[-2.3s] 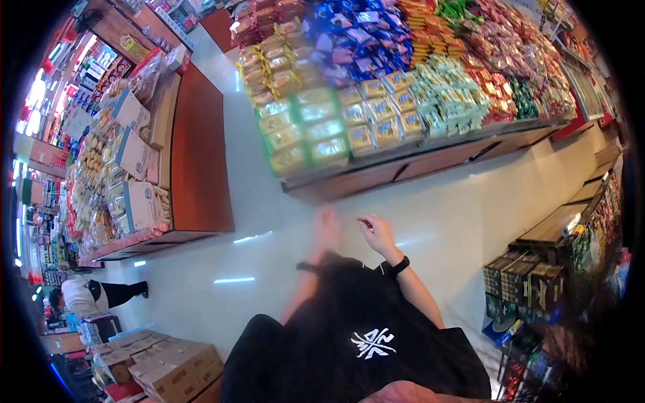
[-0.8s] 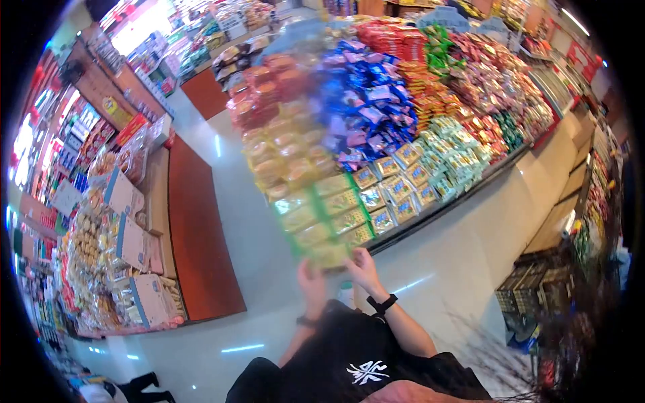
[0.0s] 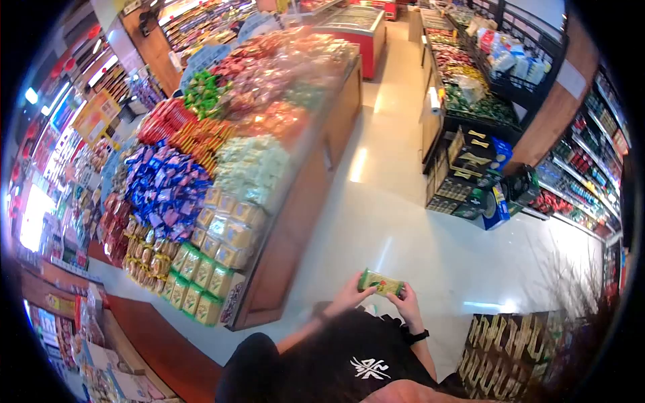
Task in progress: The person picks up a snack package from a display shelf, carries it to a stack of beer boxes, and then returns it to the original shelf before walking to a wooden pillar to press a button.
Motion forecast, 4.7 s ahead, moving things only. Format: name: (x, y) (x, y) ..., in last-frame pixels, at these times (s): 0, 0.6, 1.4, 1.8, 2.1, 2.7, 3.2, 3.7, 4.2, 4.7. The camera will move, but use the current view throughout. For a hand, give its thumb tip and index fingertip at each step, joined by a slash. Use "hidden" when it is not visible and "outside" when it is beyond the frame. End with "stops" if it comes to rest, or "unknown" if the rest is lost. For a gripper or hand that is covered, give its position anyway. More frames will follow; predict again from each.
green and yellow cracker pack: (382, 284) (452, 313) (515, 325) (529, 329) (543, 330) (552, 323) stops
left hand: (377, 288)/(371, 274) (458, 303)/(457, 299) (523, 313)/(526, 308) (539, 318)/(540, 315) (558, 319)/(556, 318) (565, 312)/(566, 309) (564, 311)/(566, 309) (567, 311)/(568, 304) (555, 315)/(559, 310) (557, 316)/(560, 309)
right hand: (387, 295)/(392, 286) (461, 325)/(467, 320) (530, 334)/(531, 334) (543, 338)/(544, 340) (554, 341)/(555, 342) (564, 334)/(566, 334) (562, 330)/(565, 333) (562, 333)/(566, 335) (557, 332)/(559, 330) (553, 343)/(556, 343)

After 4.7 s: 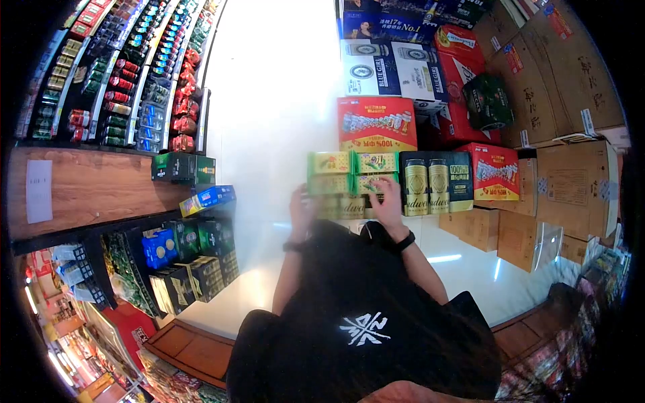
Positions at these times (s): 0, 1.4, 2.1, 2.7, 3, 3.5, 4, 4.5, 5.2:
left hand: (318, 196)/(306, 184) (341, 246)/(334, 238) (334, 370)/(328, 367) outside/(349, 400) outside outside outside outside outside
right hand: (368, 198)/(371, 184) (371, 245)/(367, 238) (340, 361)/(334, 362) outside outside outside outside outside outside

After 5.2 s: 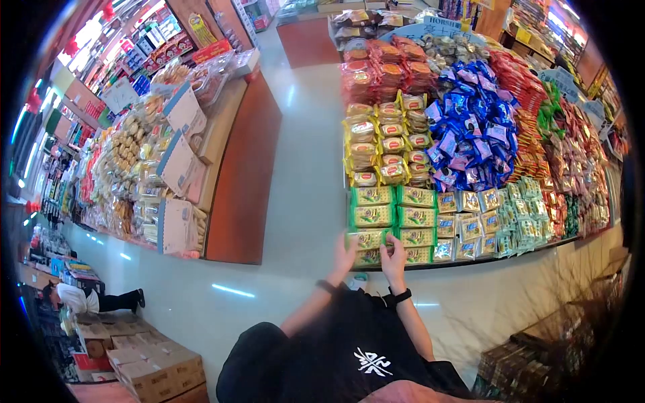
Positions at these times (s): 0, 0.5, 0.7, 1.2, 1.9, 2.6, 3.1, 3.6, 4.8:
green and yellow cracker pack: (369, 240) (376, 251) (400, 272) (452, 344) outside outside outside outside outside
left hand: (357, 240)/(348, 233) (364, 247)/(364, 244) (390, 270)/(388, 267) (455, 345)/(460, 333) outside outside outside outside outside
right hand: (384, 246)/(390, 237) (393, 260)/(404, 247) (418, 283)/(427, 271) (468, 360)/(474, 355) outside outside outside outside outside

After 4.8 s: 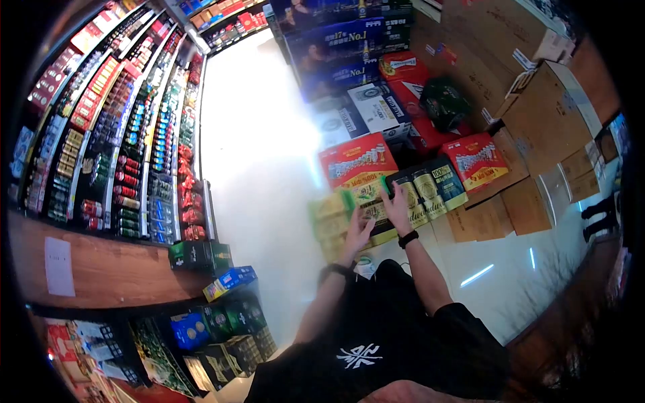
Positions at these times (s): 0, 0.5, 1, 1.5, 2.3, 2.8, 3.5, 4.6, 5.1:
left hand: (375, 219)/(359, 204) (365, 270)/(368, 254) (355, 336)/(361, 331) (373, 379)/(376, 375) outside outside outside outside outside
right hand: (384, 192)/(394, 181) (371, 271)/(371, 264) (355, 350)/(359, 343) (372, 388)/(373, 382) outside outside outside outside outside

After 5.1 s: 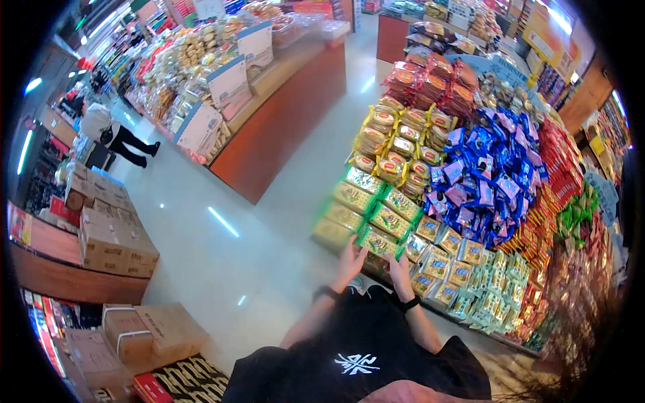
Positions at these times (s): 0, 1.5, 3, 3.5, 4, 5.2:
green and yellow cracker pack: (380, 243) (390, 295) outside outside outside outside
left hand: (367, 248)/(356, 234) (378, 293)/(378, 281) outside outside outside outside
right hand: (388, 254)/(385, 254) (410, 303)/(400, 302) outside outside outside outside

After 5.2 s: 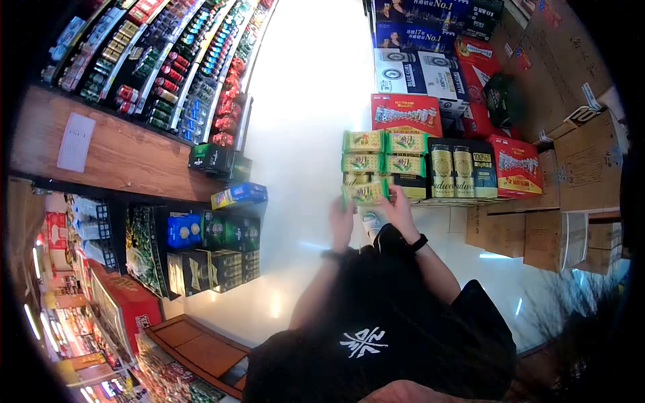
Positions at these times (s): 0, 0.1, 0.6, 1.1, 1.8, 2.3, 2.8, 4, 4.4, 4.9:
green and yellow cracker pack: (366, 191) (366, 180) (363, 156) (359, 153) (344, 172) hidden hidden hidden hidden hidden
left hand: (353, 203)/(346, 197) (353, 190)/(346, 185) (349, 174)/(343, 165) (345, 170)/(340, 160) (310, 243)/(304, 237) (303, 355)/(299, 352) (328, 380)/(323, 378) outside outside outside
right hand: (381, 198)/(387, 187) (381, 187)/(388, 177) (378, 166)/(386, 155) (377, 167)/(387, 151) (342, 215)/(345, 210) (301, 353)/(299, 352) (324, 383)/(323, 384) outside outside outside

